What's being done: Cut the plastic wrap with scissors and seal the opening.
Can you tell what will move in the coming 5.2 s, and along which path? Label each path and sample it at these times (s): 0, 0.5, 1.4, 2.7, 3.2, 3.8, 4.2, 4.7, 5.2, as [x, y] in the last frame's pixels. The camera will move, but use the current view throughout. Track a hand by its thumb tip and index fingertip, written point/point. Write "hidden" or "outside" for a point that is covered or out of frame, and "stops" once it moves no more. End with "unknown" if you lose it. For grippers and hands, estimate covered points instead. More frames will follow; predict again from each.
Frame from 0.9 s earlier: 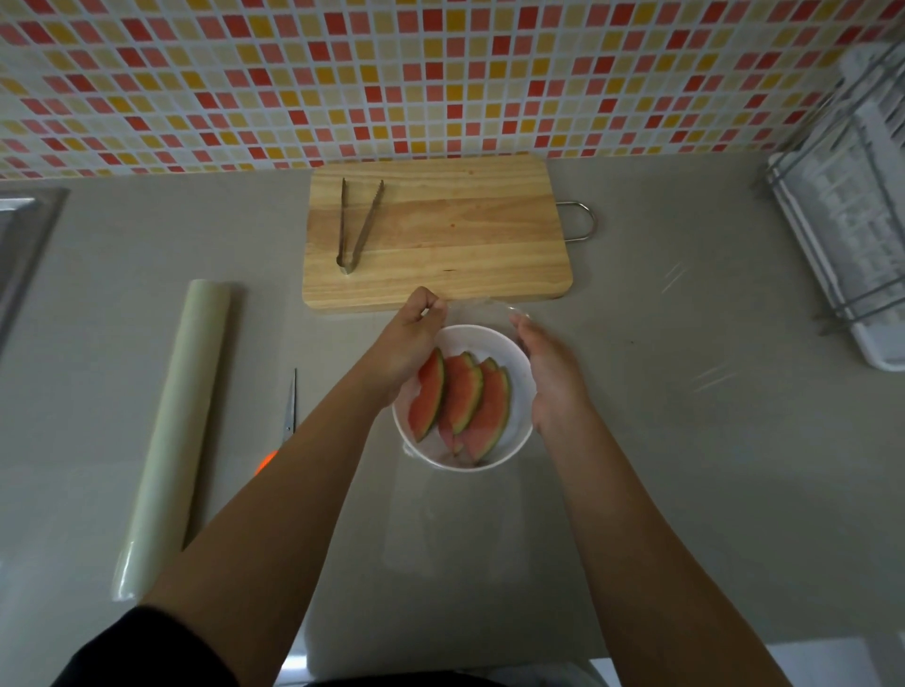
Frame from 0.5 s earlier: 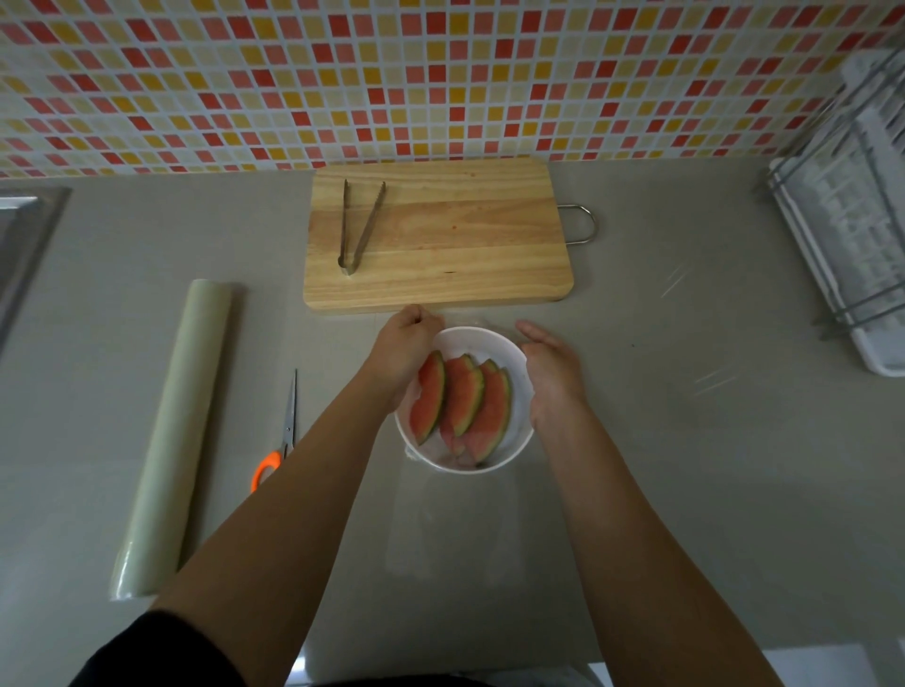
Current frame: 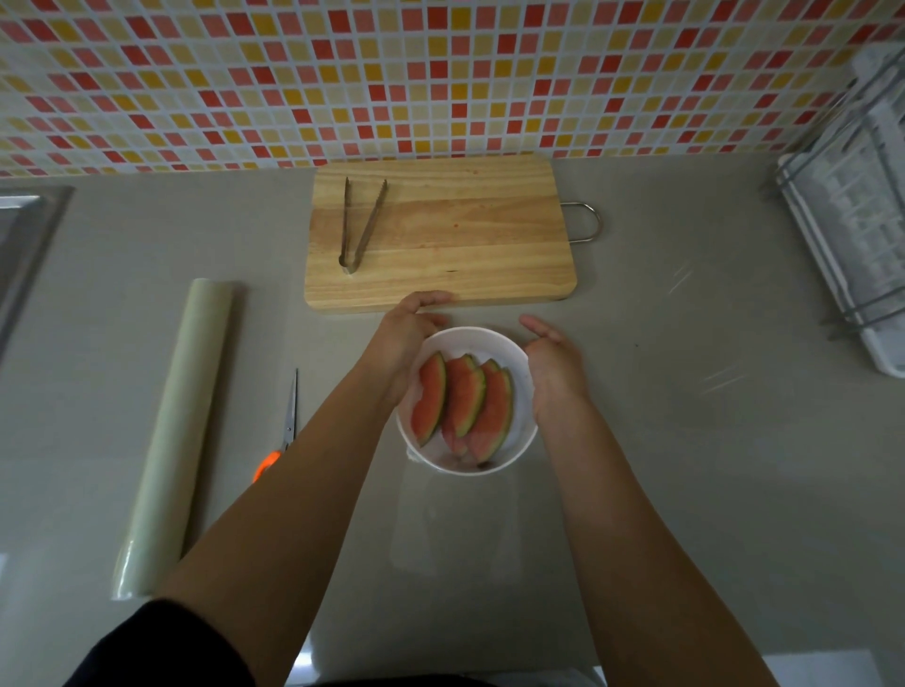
left hand: [434, 339]/[453, 301] [455, 328]/[450, 329] [408, 338]/[443, 331] [415, 344]/[438, 349] [410, 346]/[431, 360] [412, 346]/[432, 356] [410, 344]/[432, 360] [405, 351]/[428, 366] [349, 342]/[352, 317]
right hand: [529, 363]/[515, 321] [520, 346]/[506, 334] [555, 351]/[504, 340] [508, 285]/[450, 335] [510, 282]/[476, 338] [497, 280]/[478, 348] [494, 290]/[483, 373] [520, 291]/[463, 352] [580, 326]/[558, 315]

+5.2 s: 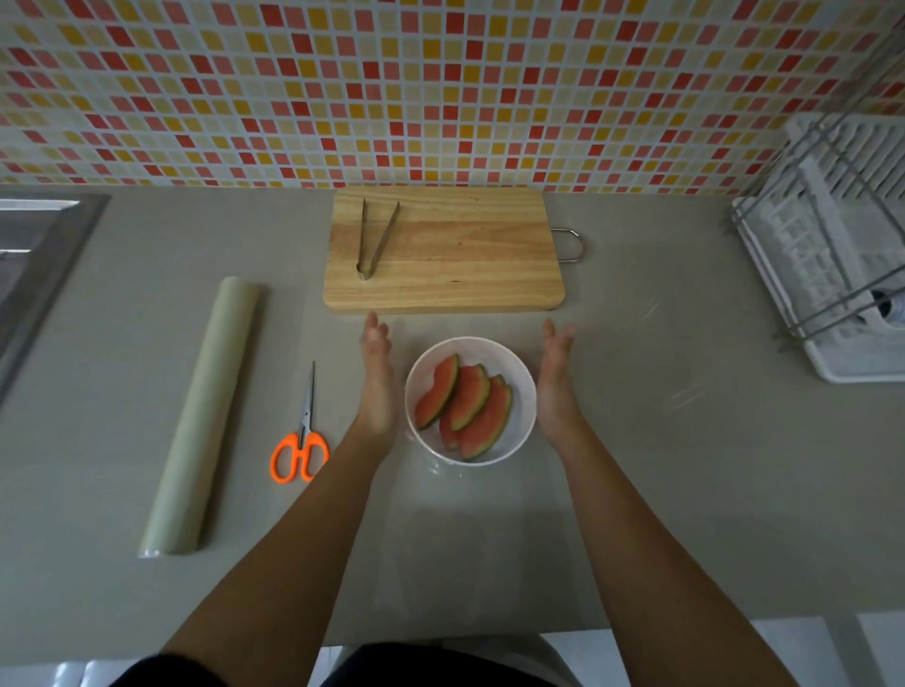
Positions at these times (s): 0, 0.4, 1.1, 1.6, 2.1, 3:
white bowl of watermelon slices: [471, 401] [464, 398] [459, 402] [456, 402] [458, 397] [441, 339]
clear plastic wrap sheet: [471, 401] [464, 398] [459, 402] [456, 402] [458, 397] [441, 339]
left hand: [367, 333]/[368, 314] [397, 392]/[433, 373] [384, 353]/[436, 353] [358, 363]/[410, 384] [367, 363]/[420, 368] [358, 297]/[397, 328]
right hand: [567, 327]/[547, 321] [555, 365]/[503, 358] [531, 358]/[484, 350] [531, 363]/[487, 350] [535, 364]/[493, 352] [533, 327]/[487, 336]

